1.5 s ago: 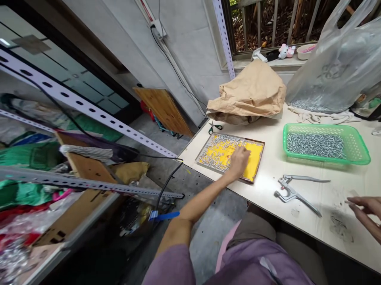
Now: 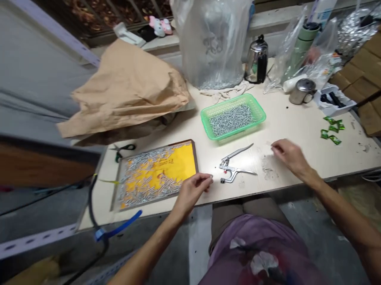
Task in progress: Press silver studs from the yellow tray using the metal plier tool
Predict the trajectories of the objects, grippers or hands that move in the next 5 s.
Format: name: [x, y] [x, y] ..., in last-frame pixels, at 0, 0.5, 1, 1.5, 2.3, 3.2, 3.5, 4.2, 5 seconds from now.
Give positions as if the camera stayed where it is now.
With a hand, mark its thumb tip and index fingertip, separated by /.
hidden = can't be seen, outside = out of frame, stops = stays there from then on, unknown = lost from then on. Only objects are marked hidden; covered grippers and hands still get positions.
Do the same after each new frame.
silver metal press pliers: [233, 166] [233, 166] [234, 166] [235, 170] [235, 173] [244, 171] [246, 171] [237, 173] [238, 171]
small silver stud: [211, 177] [223, 172] [225, 174] [228, 180] [228, 184] hidden hidden [228, 182] hidden
left hand: [214, 177]/[212, 177] [223, 172]/[222, 175] [225, 175]/[223, 179] [233, 180]/[224, 186] [232, 183]/[227, 187] [243, 178]/[243, 159] [243, 175]/[242, 171] [261, 184]/[260, 172] [239, 182]/[241, 177]
right hand: [275, 147]/[272, 149] [239, 137]/[237, 139] [251, 170]/[247, 171] [256, 174]/[252, 178] [245, 176]/[238, 158] [252, 177]/[245, 159] [250, 170]/[250, 169] [250, 156]/[248, 155] [214, 150]/[212, 152]

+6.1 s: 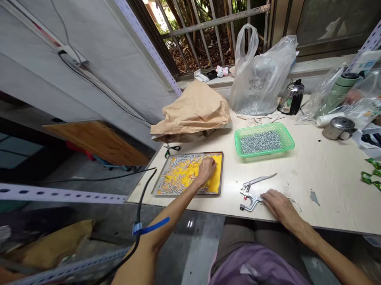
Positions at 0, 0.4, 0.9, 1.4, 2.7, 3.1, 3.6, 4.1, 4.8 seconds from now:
silver metal press pliers: [254, 194] [253, 194] [255, 193] [254, 193] [258, 193] [261, 190] [263, 190] [253, 192] [252, 192]
left hand: [212, 163]/[214, 165] [211, 168]/[213, 171] [246, 199]/[244, 203] [246, 204]/[243, 207] [261, 200]/[259, 189] [262, 199]/[261, 188] [262, 195]/[265, 185] [278, 217]/[277, 200] [213, 161]/[215, 161]
right hand: [266, 197]/[262, 199] [264, 199]/[261, 199] [267, 200]/[262, 201] [266, 202]/[262, 201] [265, 203]/[260, 180] [266, 195]/[266, 190] [268, 195]/[265, 182] [259, 179]/[256, 178] [256, 138]/[252, 136]

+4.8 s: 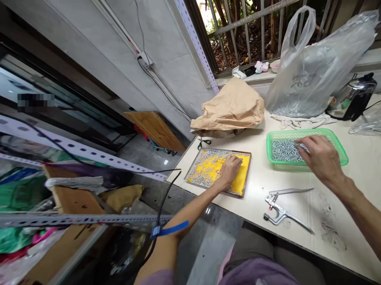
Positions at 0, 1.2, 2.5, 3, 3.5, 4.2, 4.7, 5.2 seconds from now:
silver metal press pliers: [282, 208] [285, 207] [285, 209] [294, 212] [300, 212] [286, 205] stops
left hand: [240, 162]/[242, 162] [273, 211]/[268, 211] [273, 214]/[267, 219] [291, 219]/[298, 202] [294, 213]/[292, 212] [315, 247]/[316, 225] [232, 165]/[234, 163] [229, 164]/[230, 165]
right hand: [296, 147]/[291, 143] [304, 220]/[297, 222] [297, 219]/[295, 197] [299, 223]/[296, 197] [302, 212]/[301, 215] [300, 188]/[297, 186] [267, 195]/[265, 198] [296, 157]/[292, 147]

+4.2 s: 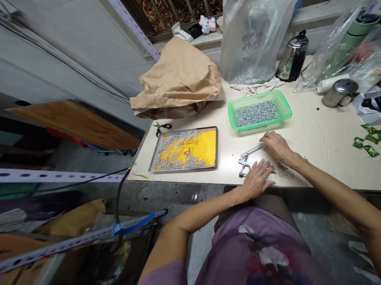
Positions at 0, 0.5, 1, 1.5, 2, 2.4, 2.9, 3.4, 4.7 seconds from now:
silver metal press pliers: [251, 161] [249, 162] [249, 162] [249, 162] [249, 161] [250, 162] [251, 162] [250, 164] [259, 163]
left hand: [274, 182]/[274, 168] [198, 141]/[200, 139] [195, 141]/[198, 142] [198, 146]/[199, 150] [195, 149]/[199, 152] [242, 169]/[239, 172] [242, 172]/[240, 173] [244, 174]/[240, 176] [258, 170]/[259, 160]
right hand: [261, 145]/[259, 144] [234, 157]/[234, 160] [252, 117]/[249, 108] [261, 145]/[255, 143] [260, 166]/[257, 164] [272, 170]/[266, 173] [272, 171]/[266, 175] [260, 174]/[258, 150] [264, 166]/[263, 163]

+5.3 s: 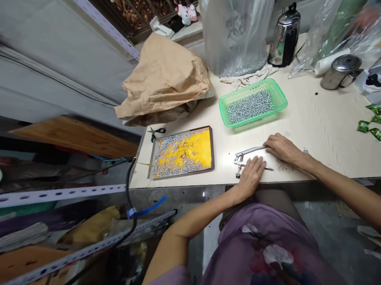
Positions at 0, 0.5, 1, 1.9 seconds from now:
left hand: [259, 170]/[265, 163] [265, 188]/[266, 182] [192, 153]/[195, 154] [192, 146]/[195, 147]
right hand: [264, 147]/[263, 146] [235, 169]/[239, 171] [239, 107]/[235, 103] [183, 147]/[191, 147]

